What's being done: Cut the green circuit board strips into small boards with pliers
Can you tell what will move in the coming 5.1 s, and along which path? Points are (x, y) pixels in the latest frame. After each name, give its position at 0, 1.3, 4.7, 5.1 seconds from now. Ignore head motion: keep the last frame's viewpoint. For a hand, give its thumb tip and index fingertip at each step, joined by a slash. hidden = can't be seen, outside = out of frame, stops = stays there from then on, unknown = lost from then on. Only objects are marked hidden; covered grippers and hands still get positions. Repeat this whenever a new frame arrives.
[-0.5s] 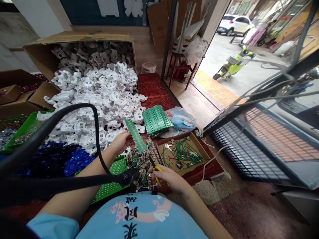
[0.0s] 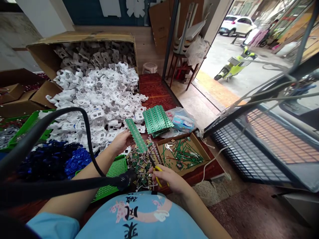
yellow-handled pliers: (155, 169) (151, 173) (146, 174) (147, 173)
left hand: (134, 134)/(134, 133) (129, 130)/(134, 132) (132, 132)/(137, 137) (135, 135)/(141, 138)
right hand: (154, 173)/(151, 172) (151, 178)/(149, 179) (143, 174)/(141, 173) (144, 172)/(142, 173)

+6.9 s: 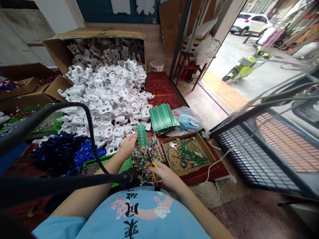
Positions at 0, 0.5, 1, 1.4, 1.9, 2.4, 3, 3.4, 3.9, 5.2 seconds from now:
yellow-handled pliers: (153, 166) (154, 164) (154, 166) (153, 167) (153, 168) (152, 170) (152, 170) (153, 170) (153, 173) (151, 170)
green circuit board strip: (142, 135) (142, 139) (141, 142) (140, 146) (140, 143) (140, 148) (137, 146) (140, 148) stops
left hand: (138, 133)/(143, 134) (134, 131)/(140, 134) (136, 133)/(136, 136) (135, 138)/(134, 141) (136, 136)/(135, 139) (139, 142)/(135, 146) (134, 140)/(132, 143) (138, 142)/(137, 145) (139, 142)/(138, 146) (141, 144)/(139, 147)
right hand: (149, 169)/(147, 167) (152, 170)/(150, 170) (153, 172)/(151, 172) (151, 173)/(153, 177) (150, 171)/(148, 171) (150, 173)/(148, 175) (147, 173)/(146, 173) (151, 173)/(148, 173) (150, 174)/(148, 178) (148, 169)/(148, 173)

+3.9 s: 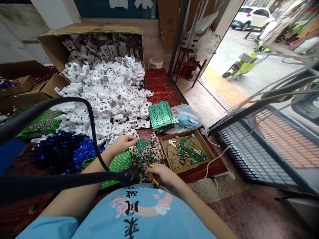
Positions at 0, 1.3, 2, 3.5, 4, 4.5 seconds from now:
yellow-handled pliers: (152, 170) (150, 167) (148, 170) (154, 161) (180, 165) (180, 172)
left hand: (138, 140)/(137, 144) (140, 142)/(139, 145) (137, 147)/(136, 151) (138, 142)/(138, 142) (151, 135)/(152, 136) unknown
right hand: (149, 172)/(147, 176) (146, 167)/(147, 171) (147, 168)/(143, 173) (150, 163)/(150, 163) (175, 166)/(174, 163) (175, 173)/(174, 171)

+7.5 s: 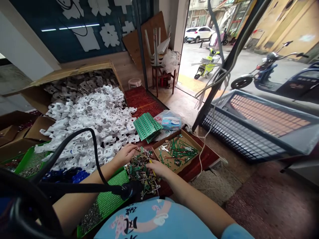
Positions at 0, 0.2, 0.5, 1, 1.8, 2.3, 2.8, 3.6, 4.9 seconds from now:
yellow-handled pliers: (151, 163) (152, 162) (160, 166) (165, 182) (152, 177) (150, 172) (148, 166) (154, 167) (157, 167)
green circuit board strip: (144, 152) (145, 152) (148, 153) (144, 151) (142, 144) (130, 149) (126, 151) (131, 151) (128, 157)
left hand: (134, 151)/(138, 147) (136, 152)/(140, 146) (139, 152)/(144, 148) (134, 146)/(139, 146) (127, 148)/(133, 143) (120, 149)/(122, 144) (117, 148)/(119, 144) (118, 145)/(119, 143) (116, 147)/(117, 148)
right hand: (146, 165)/(146, 166) (148, 166)/(148, 166) (155, 167)/(155, 167) (163, 189)/(164, 184) (151, 183)/(151, 179) unknown

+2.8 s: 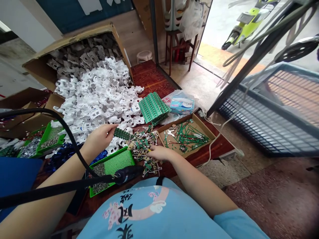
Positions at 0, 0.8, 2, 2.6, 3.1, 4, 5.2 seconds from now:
yellow-handled pliers: (149, 150) (155, 152) (158, 153) (153, 153) (151, 153) (153, 153) (153, 151)
green circuit board strip: (124, 135) (130, 135) (128, 140) stops
left hand: (115, 130)/(118, 126) (116, 127)/(118, 125) (115, 129)/(117, 129) (114, 130)/(118, 128) (114, 139)/(116, 137) (113, 134)/(114, 133) (116, 133)/(119, 132)
right hand: (145, 155)/(148, 155) (151, 158)/(151, 153) (158, 160)/(155, 160) (154, 159)/(154, 160) (151, 158)/(149, 157) (152, 157)/(151, 157) (152, 156)/(151, 156)

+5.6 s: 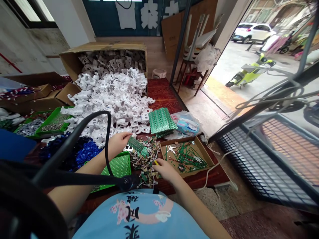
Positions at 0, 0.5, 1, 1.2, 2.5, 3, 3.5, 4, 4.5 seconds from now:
green circuit board strip: (138, 147) (128, 141) (139, 151) (140, 153) hidden (135, 151) (135, 150) (137, 152) (134, 146)
left hand: (131, 138)/(133, 136) (121, 137)/(123, 135) (132, 146)/(135, 146) (137, 145)/(134, 150) unknown
right hand: (153, 166)/(153, 166) (159, 167)/(155, 164) (153, 165)/(152, 161) (153, 164)/(152, 159) (154, 163)/(155, 159) (155, 167)/(153, 168) (156, 171)/(152, 171) (152, 172)/(153, 173) (151, 170)/(149, 169)

